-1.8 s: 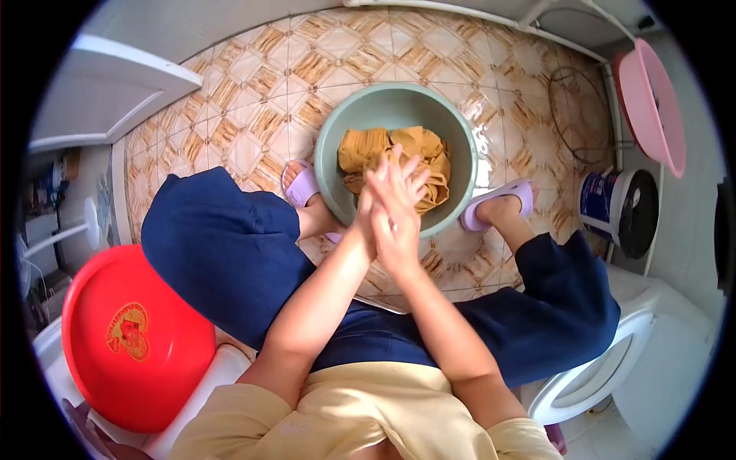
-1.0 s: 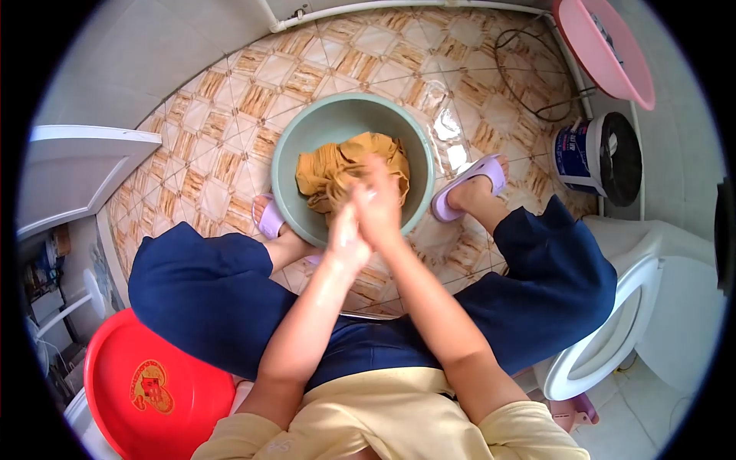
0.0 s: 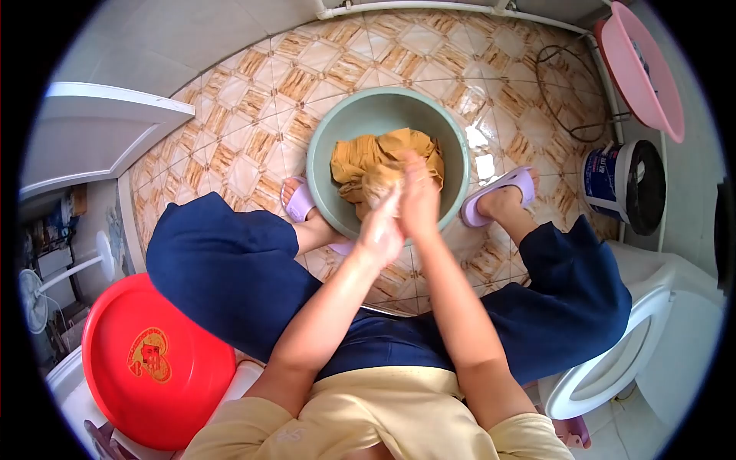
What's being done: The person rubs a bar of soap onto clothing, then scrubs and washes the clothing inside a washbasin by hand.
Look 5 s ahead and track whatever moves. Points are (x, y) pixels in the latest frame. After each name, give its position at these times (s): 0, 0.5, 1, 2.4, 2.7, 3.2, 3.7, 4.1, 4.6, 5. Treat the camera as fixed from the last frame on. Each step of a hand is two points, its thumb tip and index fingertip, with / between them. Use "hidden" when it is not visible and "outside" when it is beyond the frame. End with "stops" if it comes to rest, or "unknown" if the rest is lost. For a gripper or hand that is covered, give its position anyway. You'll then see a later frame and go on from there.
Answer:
left hand: (397, 186)/(412, 175) (382, 181)/(399, 180) (394, 183)/(405, 181) (386, 183)/(401, 185) (388, 188)/(397, 197) (354, 150)/(366, 151) (385, 179)/(405, 167) (386, 183)/(414, 176) (384, 173)/(417, 168) (384, 170)/(411, 160)
right hand: (408, 167)/(402, 155) (358, 210)/(364, 206) (413, 171)/(412, 172) (382, 186)/(394, 186) (356, 205)/(371, 211) (430, 185)/(420, 167) (380, 198)/(387, 197) (409, 170)/(409, 185) (420, 169)/(423, 177) (382, 188)/(401, 181)

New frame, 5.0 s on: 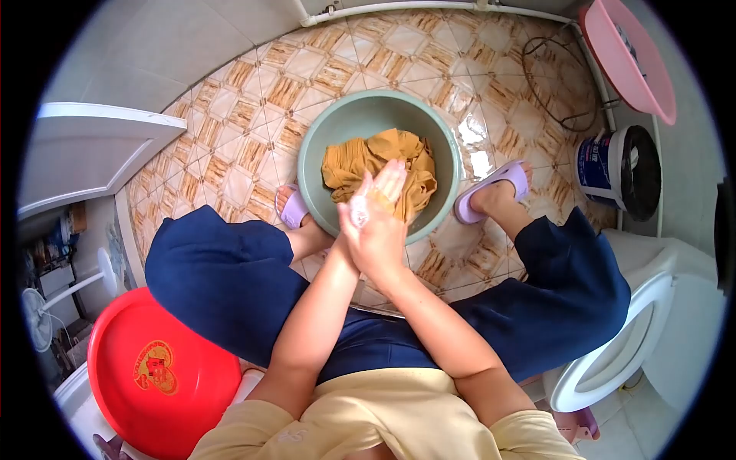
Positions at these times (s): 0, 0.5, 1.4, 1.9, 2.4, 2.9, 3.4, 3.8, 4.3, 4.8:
left hand: (371, 173)/(398, 162) (388, 190)/(414, 179) (370, 178)/(381, 173) (308, 153)/(324, 152) (378, 184)/(403, 172) (354, 166)/(382, 151) (364, 184)/(388, 169) (375, 188)/(400, 174) (375, 175)/(422, 190) (398, 189)/(412, 178)
right hand: (369, 191)/(389, 183) (420, 155)/(422, 167) (450, 145)/(444, 161) (419, 181)/(428, 172) (395, 163)/(399, 168) (368, 189)/(371, 177) (369, 180)/(364, 155) (393, 167)/(397, 143) (465, 153)/(452, 156) (415, 171)/(424, 173)

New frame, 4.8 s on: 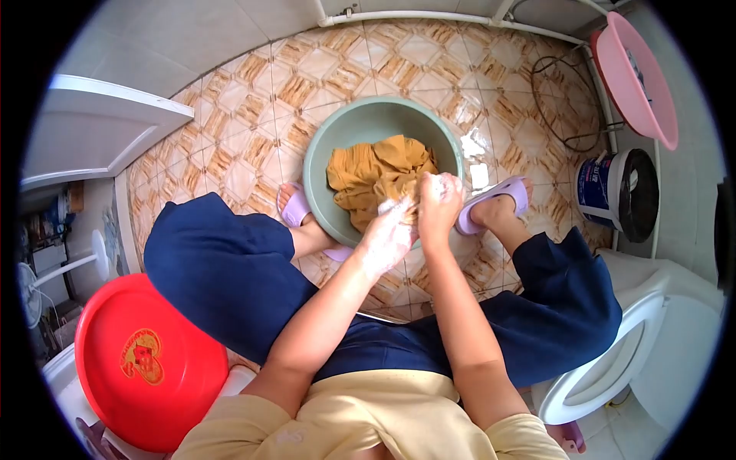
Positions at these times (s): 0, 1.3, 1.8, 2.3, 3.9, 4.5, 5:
left hand: (405, 195)/(419, 186) (377, 192)/(403, 177) (367, 184)/(401, 186) (389, 222)/(401, 208) (378, 198)/(391, 184) (375, 199)/(387, 186) (369, 182)/(387, 167)
right hand: (422, 179)/(430, 181) (394, 189)/(397, 168) (363, 209)/(372, 200) (369, 208)/(378, 199) (371, 202)/(384, 193) (404, 179)/(406, 177) (420, 173)/(418, 168)

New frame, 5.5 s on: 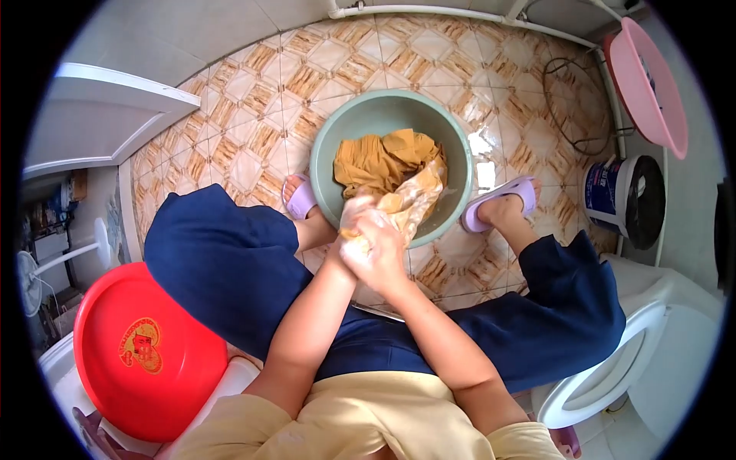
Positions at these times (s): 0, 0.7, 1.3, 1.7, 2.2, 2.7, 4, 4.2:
mustard yellow garment: (393, 175) (392, 165) (383, 163) (384, 174) (388, 175) (395, 172) (401, 173) (405, 175)
left hand: (373, 186)/(398, 193) (379, 188)/(393, 172) (381, 169)/(400, 159) (362, 166)/(400, 193) (385, 201)/(396, 199) (376, 193)/(392, 192) (367, 205)/(380, 198) (375, 194)/(386, 187)
right hand: (348, 243)/(354, 228) (390, 192)/(400, 189) (393, 205)/(397, 157) (424, 172)/(435, 146) (412, 188)/(416, 172) (370, 198)/(377, 200) (378, 199)/(378, 205) (370, 199)/(377, 202)

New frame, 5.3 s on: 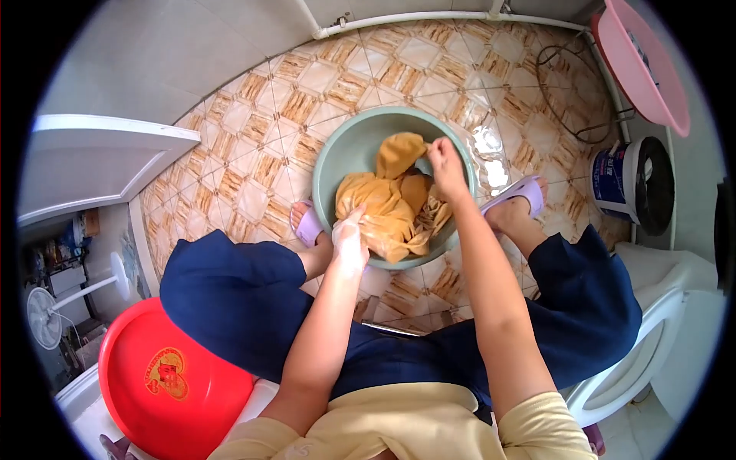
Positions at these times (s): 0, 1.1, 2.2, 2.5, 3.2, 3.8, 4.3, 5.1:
mustard yellow garment: (391, 205) (376, 209) (392, 204) (379, 210) (383, 205) (378, 204) (387, 205) (378, 200)
left hand: (361, 200)/(365, 197) (394, 212)/(415, 201) (375, 192)/(392, 177) (373, 195)/(386, 181) (410, 221)/(420, 212) (403, 219)/(416, 208) (411, 227)/(419, 217) (394, 209)/(414, 200)
right hand: (430, 147)/(431, 148) (423, 194)/(425, 203) (452, 191)/(418, 183) (400, 223)/(401, 214) (424, 193)/(431, 190) (390, 220)/(401, 219) (440, 186)/(442, 194) (371, 236)/(382, 229)

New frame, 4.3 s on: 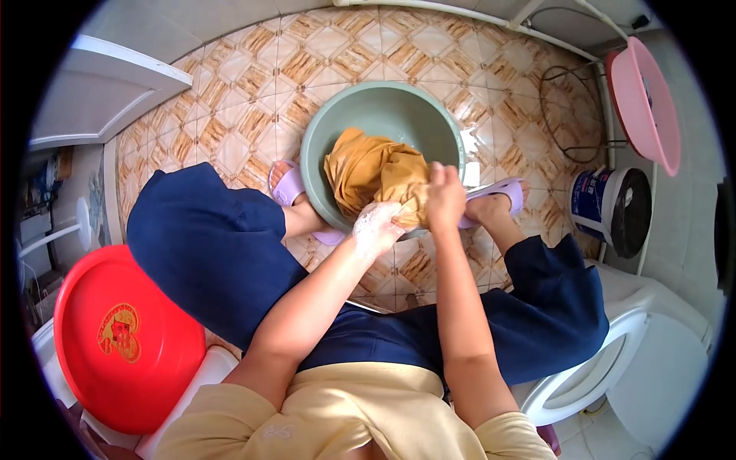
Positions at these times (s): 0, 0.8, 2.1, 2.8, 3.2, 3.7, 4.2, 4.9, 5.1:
mustard yellow garment: (377, 175) (373, 166) (371, 164) (377, 168) (373, 168) (371, 161) (372, 171) (363, 163) (368, 176)
left hand: (397, 201)/(405, 193) (386, 178)/(407, 174) (379, 161)/(401, 162) (389, 180)/(401, 174) (389, 177)/(409, 171) (339, 136)/(356, 122) (382, 182)/(395, 175) (377, 162)/(399, 163) (387, 175)/(405, 178)
right hand: (435, 164)/(434, 174) (361, 200)/(373, 195) (390, 188)/(398, 173) (377, 182)/(387, 177) (375, 177)/(385, 173) (397, 191)/(404, 165) (398, 179)/(417, 159) (368, 193)/(379, 189) (408, 167)/(415, 170)

